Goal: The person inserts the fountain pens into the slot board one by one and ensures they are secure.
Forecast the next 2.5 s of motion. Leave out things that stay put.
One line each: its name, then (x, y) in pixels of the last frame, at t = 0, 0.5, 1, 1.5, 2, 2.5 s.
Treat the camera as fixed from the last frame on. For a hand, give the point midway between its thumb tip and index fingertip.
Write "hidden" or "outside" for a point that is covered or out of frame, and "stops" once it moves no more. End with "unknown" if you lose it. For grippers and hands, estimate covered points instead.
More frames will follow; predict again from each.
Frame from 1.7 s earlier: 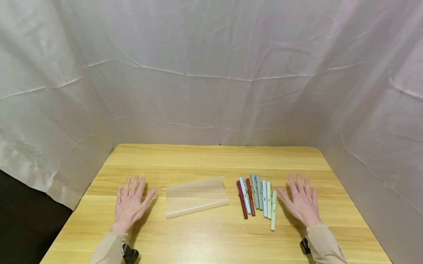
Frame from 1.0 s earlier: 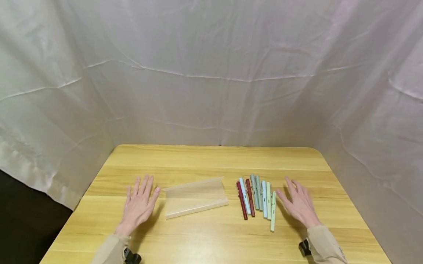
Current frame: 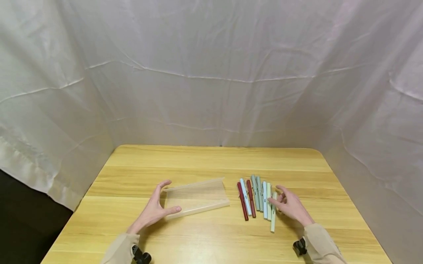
pale green fountain pen: (274, 212) (273, 212) (272, 212) (275, 213) (276, 208) (275, 201)
left hand: (176, 194) (180, 197) (180, 202) unknown

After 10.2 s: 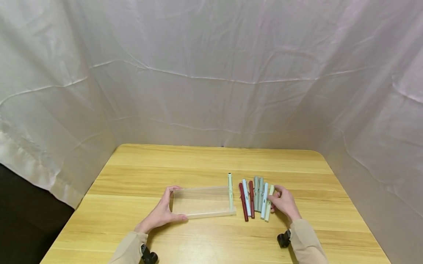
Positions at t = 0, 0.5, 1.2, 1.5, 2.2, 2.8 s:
pale green fountain pen: (270, 203) (269, 205) (272, 199) (271, 198) (266, 196) (257, 192)
right hand: (273, 191) (273, 192) (275, 185) (274, 183) (271, 180) (262, 179)

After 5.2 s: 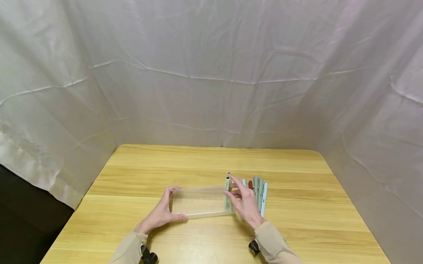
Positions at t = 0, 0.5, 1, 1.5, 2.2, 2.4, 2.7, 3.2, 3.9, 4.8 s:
right hand: (227, 184) (225, 186) (225, 183) (224, 182) (224, 180) (227, 181) (233, 181) (241, 182) (257, 184) (269, 189)

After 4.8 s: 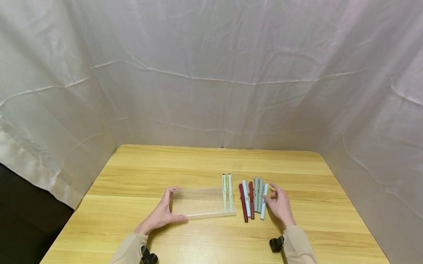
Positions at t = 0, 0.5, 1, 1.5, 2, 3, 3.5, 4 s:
light blue fountain pen: (264, 202) (264, 202) (265, 201) (266, 202) (265, 199) (265, 193) (261, 191) (254, 192)
right hand: (269, 190) (268, 190) (267, 189) (266, 190) (266, 186) (264, 179) (259, 178) (251, 178)

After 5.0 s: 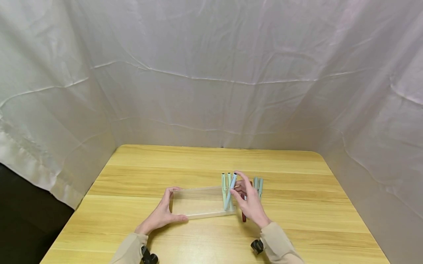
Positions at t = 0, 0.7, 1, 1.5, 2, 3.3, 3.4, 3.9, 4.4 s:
light blue fountain pen: (230, 192) (223, 194) (221, 194) (219, 195) stops
right hand: (233, 181) (225, 185) (222, 187) (221, 187) (219, 187) (220, 183) (221, 183) (233, 182) (248, 181)

